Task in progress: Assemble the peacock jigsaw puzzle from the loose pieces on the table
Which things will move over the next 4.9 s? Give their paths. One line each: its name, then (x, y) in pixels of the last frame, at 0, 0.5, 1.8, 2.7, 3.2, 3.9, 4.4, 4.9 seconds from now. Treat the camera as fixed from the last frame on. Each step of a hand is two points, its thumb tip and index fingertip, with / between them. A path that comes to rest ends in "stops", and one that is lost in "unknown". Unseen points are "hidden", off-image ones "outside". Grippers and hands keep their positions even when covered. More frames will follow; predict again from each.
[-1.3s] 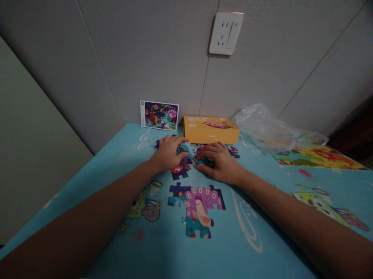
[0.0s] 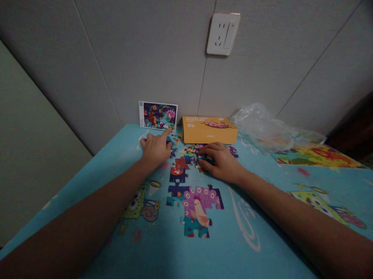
orange and teal puzzle piece: hidden hidden (201, 162) (201, 163) (199, 160) (188, 154) hidden hidden
left hand: (170, 143)/(171, 133) (174, 141)/(174, 134) (170, 144)/(171, 144) (169, 143)/(170, 139) (199, 167)/(201, 154) (195, 156)/(197, 151) (182, 148)/(181, 141) (189, 156)/(189, 149)
right hand: (200, 161)/(198, 155) (199, 161)/(197, 154) (205, 156)/(199, 151) (207, 165)/(200, 150) (205, 157)/(200, 151) (204, 152)/(202, 149) (209, 156)/(209, 146) (209, 156)/(208, 151)

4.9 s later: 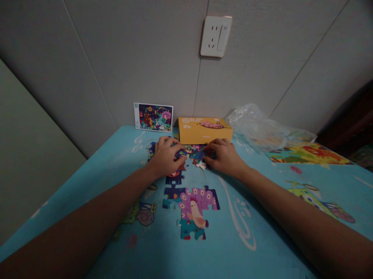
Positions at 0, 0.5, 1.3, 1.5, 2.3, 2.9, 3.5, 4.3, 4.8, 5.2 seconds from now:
blue and green puzzle piece: (198, 153) (199, 160) (198, 161) (197, 160) (194, 153) (182, 146) hidden hidden hidden hidden
red and blue puzzle piece: hidden hidden hidden hidden hidden (203, 152) (205, 138) (186, 148) (182, 142) (175, 147)
left hand: (185, 157)/(185, 150) (190, 167)/(191, 153) (192, 170)/(190, 163) (192, 169)/(189, 163) (190, 162)/(185, 158) (181, 152)/(178, 151) (185, 152)/(177, 154) (185, 152)/(181, 155) (180, 146)/(184, 134) (176, 149)/(177, 144)
right hand: (205, 157)/(204, 152) (210, 159)/(203, 154) (208, 157)/(197, 153) (208, 159)/(195, 153) (208, 157)/(198, 142) (203, 156)/(204, 152) (206, 144)/(212, 148) (212, 155)/(209, 151) (218, 137)/(218, 143) (203, 152)/(208, 145)

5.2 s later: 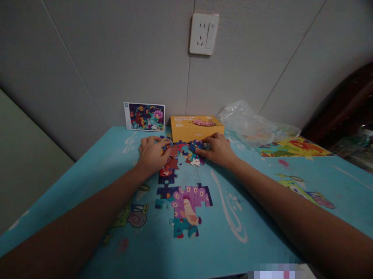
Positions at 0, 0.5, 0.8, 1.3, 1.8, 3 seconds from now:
dark blue puzzle piece with yellow squiggle: (200, 146) (191, 150) (194, 155) (191, 162) (186, 158) (179, 175)
left hand: (169, 148)/(169, 143) (181, 151)/(185, 148) (186, 157)/(189, 147) (187, 163)/(186, 153) (180, 157)/(178, 158) (174, 166)/(179, 161)
right hand: (196, 150)/(201, 143) (195, 144)/(198, 149) (190, 150)/(189, 146) (187, 158)/(183, 153) (188, 153)/(195, 162) (181, 178)/(185, 174)

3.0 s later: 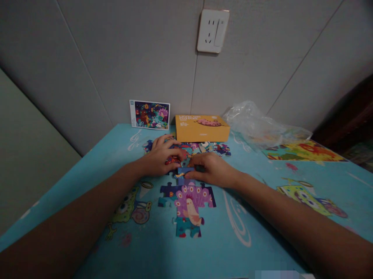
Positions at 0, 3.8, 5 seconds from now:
dark blue puzzle piece with yellow squiggle: (183, 174) (185, 182) (185, 182)
left hand: (177, 165)/(182, 161) (148, 134)/(147, 137) (185, 170)/(182, 167)
right hand: (185, 177)/(188, 173) (225, 149)/(222, 156) (207, 150)/(212, 146)

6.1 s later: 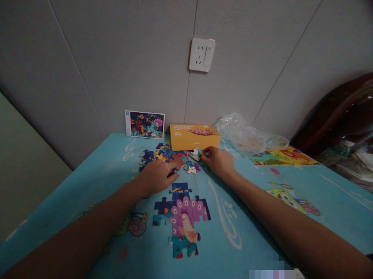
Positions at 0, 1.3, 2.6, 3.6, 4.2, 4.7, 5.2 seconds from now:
puzzle piece with white animal: (192, 168) (192, 168) (188, 166) (169, 158) (155, 145) hidden hidden
yellow and green patterned puzzle piece: hidden hidden hidden (192, 166) (187, 164) (169, 157) (170, 157)
left hand: (177, 174)/(178, 170) (191, 188)/(182, 176) (181, 169)/(174, 168) (168, 159)/(170, 157) (186, 170)/(184, 170) (166, 154)/(166, 147) (173, 158)/(175, 157)
right hand: (203, 153)/(205, 153) (192, 170)/(193, 164) (193, 168)/(194, 166) (195, 171)/(198, 165) (192, 165)/(195, 168) (206, 157)/(211, 154) (203, 163)/(210, 159)

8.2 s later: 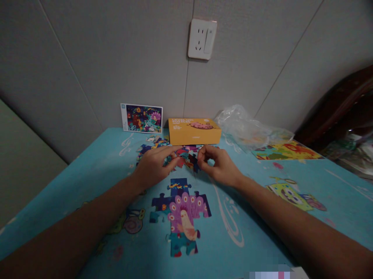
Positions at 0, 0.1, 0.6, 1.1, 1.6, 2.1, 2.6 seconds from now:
dark puzzle piece with orange patch: (194, 161) (191, 162) (187, 160) (162, 142) hidden hidden hidden
dark multicolored puzzle piece: hidden hidden hidden hidden (216, 151) (210, 148) (184, 162)
left hand: (178, 158)/(182, 149) (182, 164)/(186, 153) (180, 160)/(183, 156) (159, 141)/(159, 136) (160, 147)/(159, 142) (168, 151)/(172, 150) (183, 166)/(184, 164)
right hand: (199, 164)/(200, 162) (198, 165)/(200, 163) (195, 161)/(195, 157) (205, 157)/(209, 149) (214, 156)/(215, 144) (217, 151)/(213, 143) (188, 167)/(186, 161)

